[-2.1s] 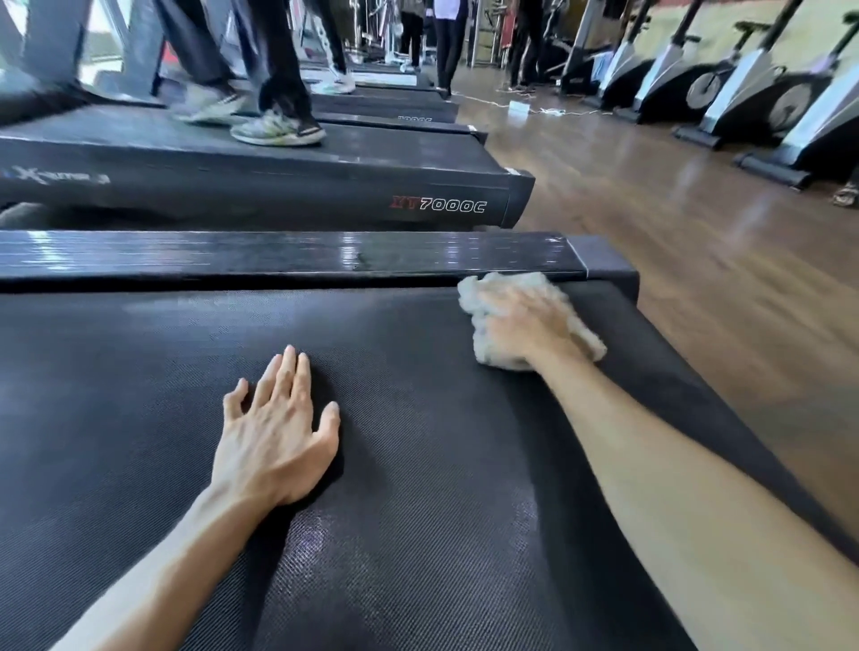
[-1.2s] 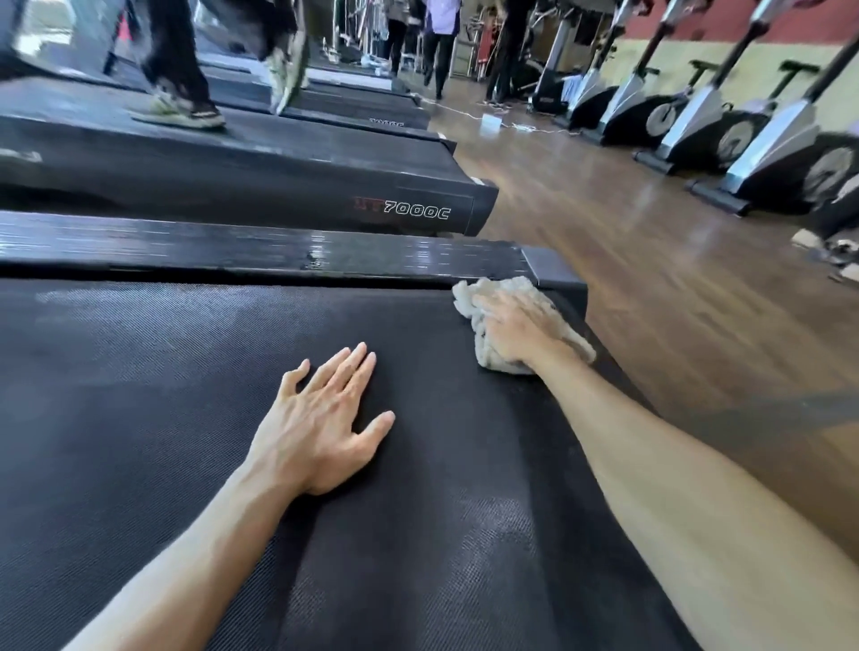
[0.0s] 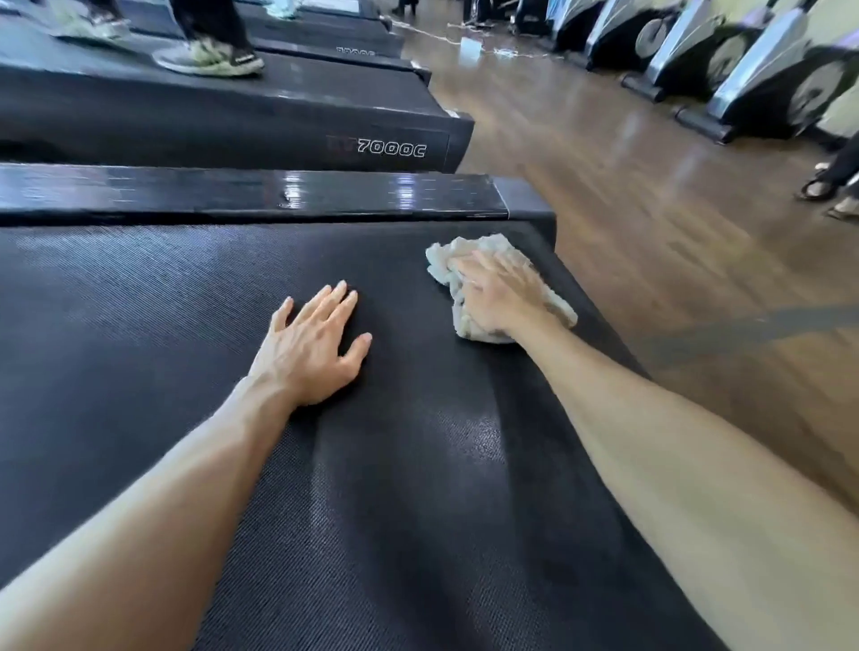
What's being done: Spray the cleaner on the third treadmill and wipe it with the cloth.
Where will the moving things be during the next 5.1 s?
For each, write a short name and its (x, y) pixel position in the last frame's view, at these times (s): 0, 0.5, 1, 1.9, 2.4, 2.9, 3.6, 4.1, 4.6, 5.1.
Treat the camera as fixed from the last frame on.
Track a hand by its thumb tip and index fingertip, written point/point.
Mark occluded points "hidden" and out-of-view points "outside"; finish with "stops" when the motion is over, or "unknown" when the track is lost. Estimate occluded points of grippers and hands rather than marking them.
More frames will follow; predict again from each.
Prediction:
light grey cleaning cloth: (493, 287) (508, 429) (554, 527) (558, 400) (548, 389) (573, 448) (644, 617) (397, 316) (382, 334) (588, 518)
left hand: (366, 333)/(350, 287) (403, 460)/(379, 381) (402, 569)/(376, 452) (408, 566)/(381, 456) (407, 563)/(381, 454) (398, 560)/(382, 451) (391, 563)/(381, 453) (178, 465)/(174, 383) (30, 510)/(42, 424) (250, 536)/(259, 433)
right hand: (479, 276)/(451, 290) (487, 443)/(446, 407) (531, 549)/(476, 469) (510, 400)/(502, 361) (511, 386)/(500, 343) (530, 457)/(510, 393) (614, 644)/(541, 546) (360, 313)/(351, 291) (358, 327)/(330, 335) (568, 532)/(510, 466)

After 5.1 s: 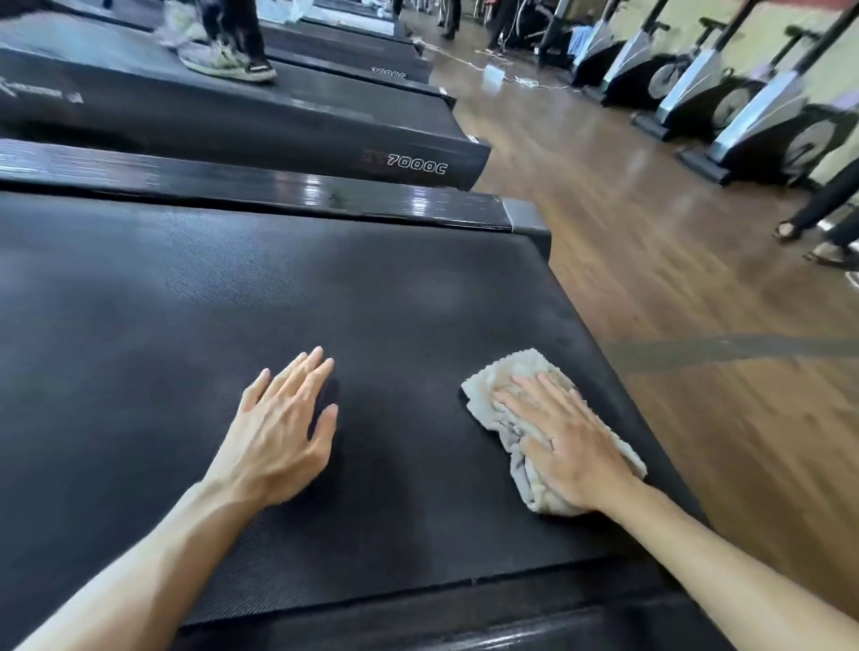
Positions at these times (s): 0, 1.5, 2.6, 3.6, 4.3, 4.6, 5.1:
light grey cleaning cloth: (545, 431) (645, 482) (668, 498) (631, 434) (662, 478) (611, 384) (614, 393)
left hand: (330, 406)/(329, 355) (698, 520)/(708, 473) (709, 531)/(736, 500) (682, 465)/(676, 437) (717, 521)/(716, 493) (657, 408)/(641, 390) (648, 411)/(660, 400)
right hand: (530, 438)/(496, 398) (709, 434)/(678, 414) (636, 493)/(626, 458) (642, 483)/(635, 457) (647, 499)/(641, 461) (637, 479)/(635, 448) (624, 425)/(623, 404)

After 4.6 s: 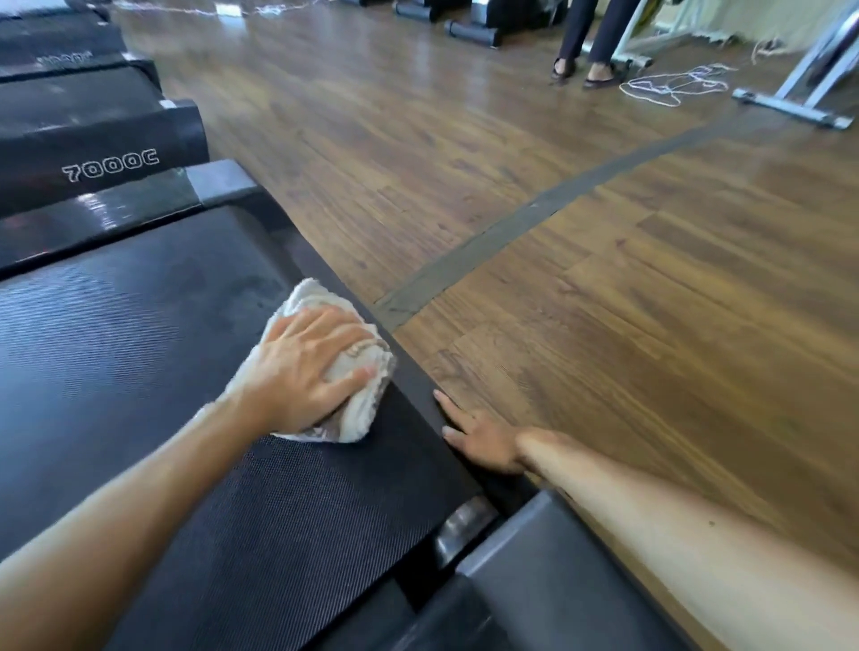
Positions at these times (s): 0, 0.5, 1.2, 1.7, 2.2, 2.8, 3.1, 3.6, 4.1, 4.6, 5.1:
light grey cleaning cloth: (318, 362) (314, 377) (290, 337) (290, 344) (251, 290) (231, 266) (247, 296) (187, 254) (203, 272) (53, 422) (57, 465)
left hand: (372, 366)/(373, 342) (358, 378)/(382, 350) (331, 339)/(352, 312) (274, 271)/(273, 246) (113, 361)/(86, 325) (110, 359)/(85, 328) (107, 359)/(82, 327) (101, 360)/(80, 329) (66, 356)/(63, 327) outside outside
right hand: (437, 425)/(435, 387) (403, 375)/(405, 346) (387, 321)/(379, 324) (318, 283)/(323, 268) (225, 294)/(237, 258) (204, 273)/(224, 238) (215, 300)/(234, 258) (157, 255)/(163, 227) (184, 277)/(185, 248) (8, 467)/outside (23, 505)/outside

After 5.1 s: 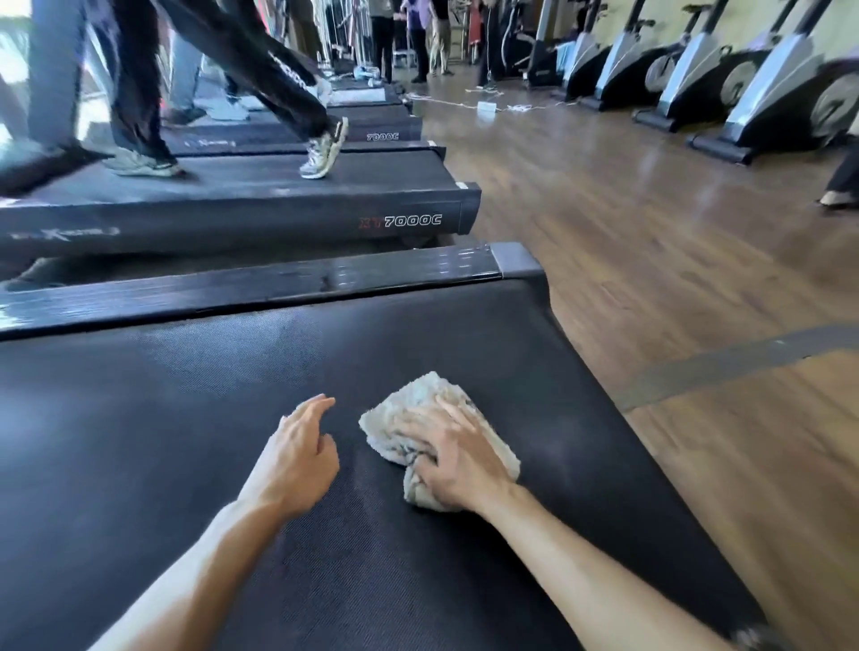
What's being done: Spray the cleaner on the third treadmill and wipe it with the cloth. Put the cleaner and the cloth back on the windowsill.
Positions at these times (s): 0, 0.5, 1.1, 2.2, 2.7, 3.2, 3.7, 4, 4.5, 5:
light grey cleaning cloth: (435, 438) (443, 403) hidden hidden outside hidden hidden hidden hidden hidden
left hand: (322, 436)/(330, 400) (306, 432)/(292, 384) unknown
right hand: (419, 455)/(394, 420) (446, 409)/(414, 357) unknown

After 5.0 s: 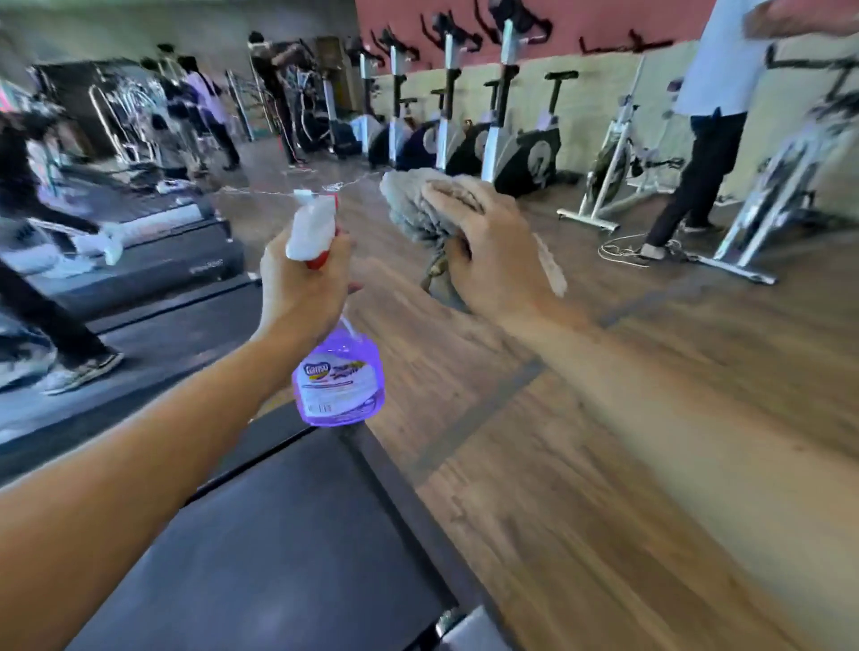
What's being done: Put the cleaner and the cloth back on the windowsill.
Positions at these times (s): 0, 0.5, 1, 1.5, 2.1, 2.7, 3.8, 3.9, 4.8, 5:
light grey cleaning cloth: (450, 235) outside hidden hidden hidden hidden hidden hidden hidden hidden
purple cleaner spray bottle: (333, 342) (815, 44) outside hidden hidden hidden hidden hidden hidden hidden
left hand: (346, 241)/(346, 243) outside outside unknown
right hand: (461, 242)/(433, 196) outside unknown

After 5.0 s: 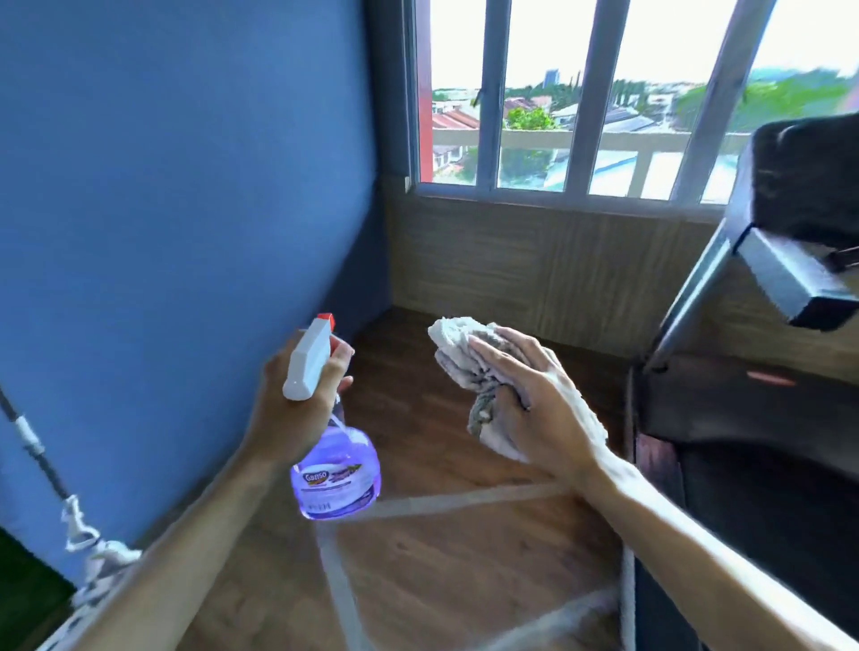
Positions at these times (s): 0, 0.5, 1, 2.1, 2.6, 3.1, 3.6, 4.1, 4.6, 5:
light grey cleaning cloth: (491, 383) (549, 238) (543, 191) (547, 161) (539, 165) (532, 168) (534, 168) (539, 153) (544, 160) (540, 169)
purple cleaner spray bottle: (333, 443) (464, 253) (491, 206) (511, 167) (509, 171) (508, 175) stops
left hand: (349, 343)/(351, 342) (473, 206)/(476, 205) (498, 174)/(499, 173) (516, 149)/(514, 150) unknown
right hand: (509, 387)/(473, 339) (557, 242)/(544, 215) (550, 194)/(541, 177) (551, 161)/(546, 153) unknown

